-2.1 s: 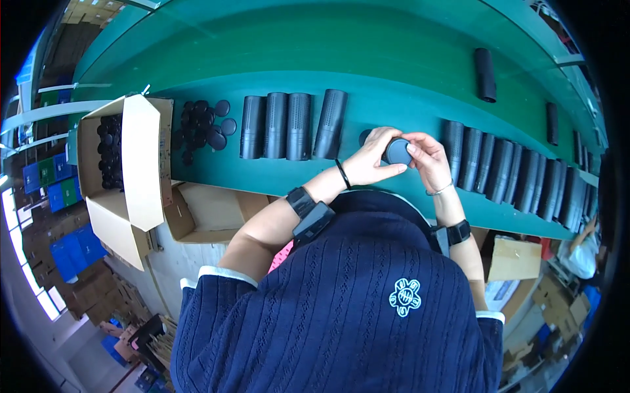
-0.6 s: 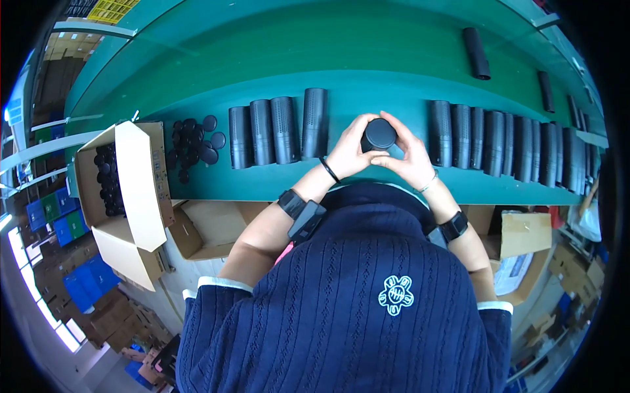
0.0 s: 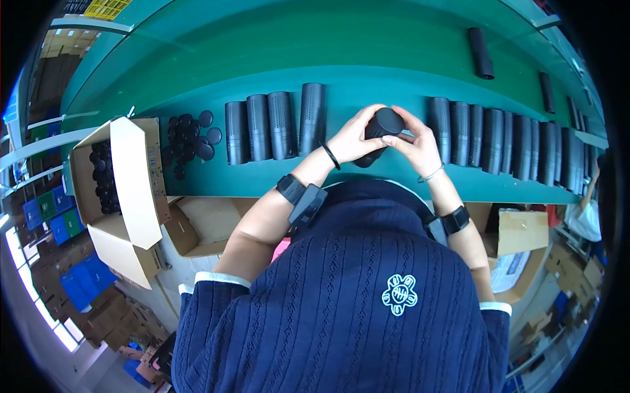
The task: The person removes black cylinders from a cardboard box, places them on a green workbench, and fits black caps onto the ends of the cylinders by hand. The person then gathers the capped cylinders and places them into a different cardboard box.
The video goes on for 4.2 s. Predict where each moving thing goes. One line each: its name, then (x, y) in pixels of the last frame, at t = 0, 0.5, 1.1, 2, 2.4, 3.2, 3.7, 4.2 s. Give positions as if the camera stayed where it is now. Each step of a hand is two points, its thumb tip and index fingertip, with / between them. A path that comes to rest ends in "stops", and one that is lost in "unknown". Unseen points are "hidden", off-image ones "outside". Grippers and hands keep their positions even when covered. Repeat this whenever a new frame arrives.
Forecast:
black cylinder with cap: (377, 138) (379, 138) (385, 143) (386, 140) (384, 138) (382, 145) (388, 120) (459, 45)
black cylinder with cap: (312, 119) (312, 119) (312, 119) (312, 119) (312, 119) (312, 119) (312, 119) (354, 110)
left hand: (388, 142)/(386, 107) (384, 141)/(386, 120) (387, 164)/(385, 128) (386, 154)/(386, 123) (392, 158)/(387, 116) (384, 160)/(381, 123) (386, 126)/(374, 91) (366, 124)/(357, 88)
right hand: (387, 139)/(393, 109) (393, 139)/(388, 119) (378, 167)/(389, 127) (395, 143)/(391, 124) (396, 136)/(389, 112) (376, 160)/(386, 123) (384, 161)/(397, 113) (459, 62)/(468, 49)

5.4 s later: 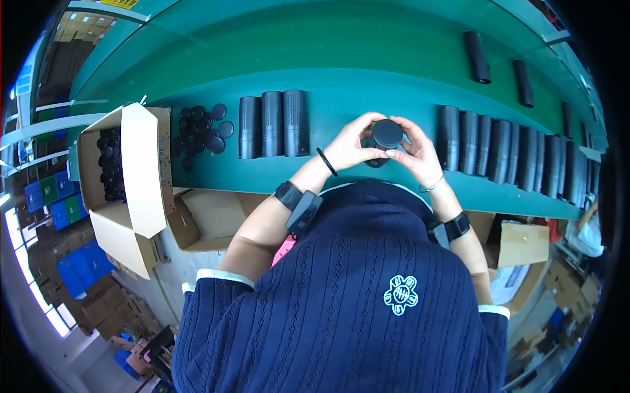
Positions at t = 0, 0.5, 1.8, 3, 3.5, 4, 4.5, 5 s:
black cylinder with cap: (382, 141) (387, 146) (390, 142) (392, 134) (391, 138) (388, 139) (391, 131) (395, 137)
right hand: (389, 153)/(394, 117) (385, 163)/(393, 127) (400, 156)/(401, 124) (385, 146)/(398, 112) (397, 149)/(399, 121) (403, 135)/(398, 127) (386, 147)/(397, 112) (385, 152)/(400, 116)

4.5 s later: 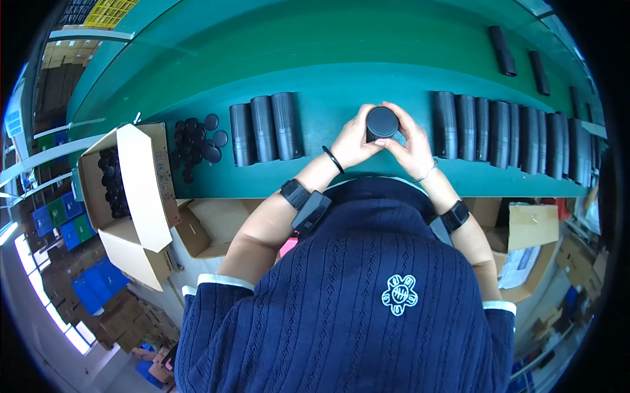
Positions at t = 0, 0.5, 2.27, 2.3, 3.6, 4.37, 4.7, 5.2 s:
black cylinder with cap: (380, 126) (385, 132) (390, 130) (389, 130) (393, 135) (381, 135) (382, 132) (386, 131)
left hand: (387, 144)/(379, 111) (389, 144)/(382, 116) (395, 150)/(387, 108) (394, 150)/(386, 109) (399, 146)/(394, 116) (381, 144)/(376, 110) (380, 144)/(376, 110) (392, 150)/(381, 113)
right hand: (379, 142)/(387, 105) (378, 147)/(390, 109) (395, 139)/(398, 109) (389, 144)/(395, 109) (403, 139)/(400, 117) (375, 146)/(387, 108) (378, 146)/(388, 109) (387, 149)/(393, 117)

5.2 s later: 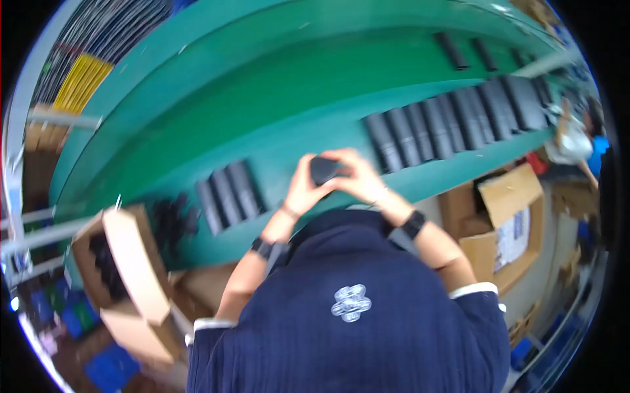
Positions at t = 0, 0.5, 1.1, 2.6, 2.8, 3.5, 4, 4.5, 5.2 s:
black cylinder with cap: (325, 170) (305, 180) (309, 171) (307, 177) (305, 170) (389, 55) (362, 59) stops
black cylinder with cap: (246, 190) (246, 190) (246, 190) (246, 190) (246, 190) (281, 163) (298, 178) (290, 172) (299, 193)
left hand: (336, 184)/(318, 156) (331, 193)/(319, 165) (327, 181)/(322, 160) (332, 189)/(318, 163) (326, 177)/(309, 151) (292, 176)/(277, 147) (321, 189)/(307, 162) (308, 178)/(297, 157) (291, 161)/(286, 156)
right hand: (329, 185)/(326, 156) (327, 196)/(323, 163) (333, 177)/(324, 159) (323, 196)/(321, 155) (337, 195)/(331, 148) (398, 77)/(392, 58) (316, 172)/(310, 164) (308, 166)/(310, 161) (319, 202)/(303, 178)

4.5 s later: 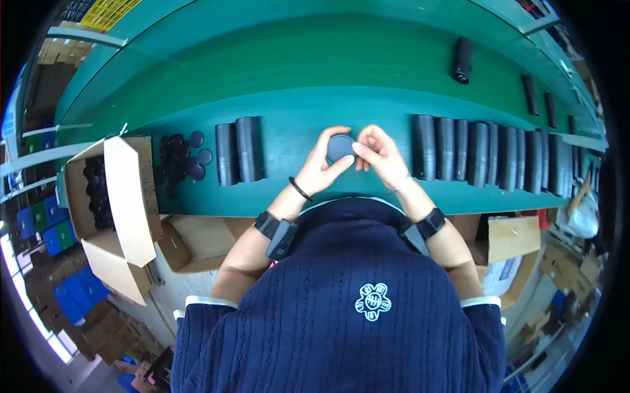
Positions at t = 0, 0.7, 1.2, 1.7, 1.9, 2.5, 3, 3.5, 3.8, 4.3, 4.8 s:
black cylinder with cap: (341, 149) (334, 176) (366, 116) (415, 58) (435, 51) (392, 67) stops
black cylinder: (249, 149) (249, 149) (250, 142) (304, 146) (321, 143) (327, 154) (325, 161) (326, 157) (330, 157) (324, 176) (285, 199)
round black cap: hidden hidden hidden (311, 131) (331, 140) (332, 149) (330, 156) (332, 152) (338, 151) (339, 169) (320, 173)
left hand: (351, 158)/(346, 130) (335, 131)/(331, 123) (260, 128)/(234, 117) (317, 155)/(309, 120) (336, 159)/(328, 125) (345, 169)/(330, 134) (341, 175)/(329, 143) (343, 170)/(331, 136) (345, 171)/(334, 134) (345, 189)/(332, 165) (331, 188)/(309, 172)
right hand: (356, 145)/(359, 140) (351, 185)/(342, 153) (370, 144)/(379, 108) (413, 63)/(431, 55) (432, 65)/(443, 53) (345, 150)/(337, 130) (330, 180)/(329, 138) (334, 168)/(331, 132) (339, 169)/(334, 137) (345, 178)/(336, 157) (327, 181)/(311, 166)

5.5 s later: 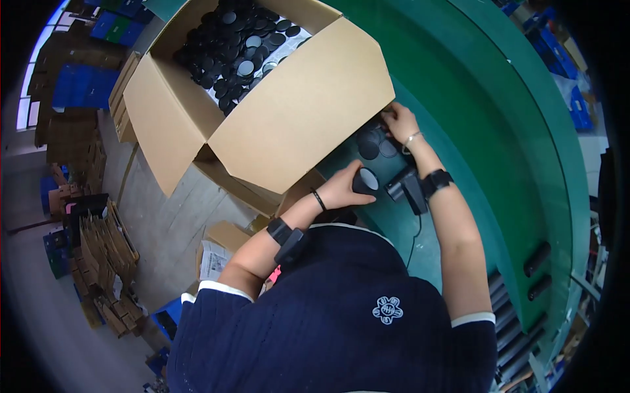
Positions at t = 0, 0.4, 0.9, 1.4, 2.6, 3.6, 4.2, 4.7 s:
black cylinder: (360, 184) (364, 193) (399, 187) (412, 192) (411, 196) (392, 190) (387, 183) (394, 178)
round black cap: hidden hidden (425, 177) (445, 209) (425, 206) (393, 188) (388, 182) (394, 177)
left hand: (373, 201)/(365, 169) (377, 206)/(378, 178) (404, 203)/(420, 180) (416, 202)/(430, 186) (419, 215)/(426, 200) (392, 199)/(408, 177) (396, 190)/(406, 170) (397, 189)/(411, 168)
right hand: (383, 118)/(381, 116) (400, 112)/(407, 113) (432, 183)/(435, 183) (453, 214)/(451, 199) (419, 215)/(429, 199) (399, 189)/(399, 181) (398, 180)/(393, 175) (399, 180)/(402, 169)

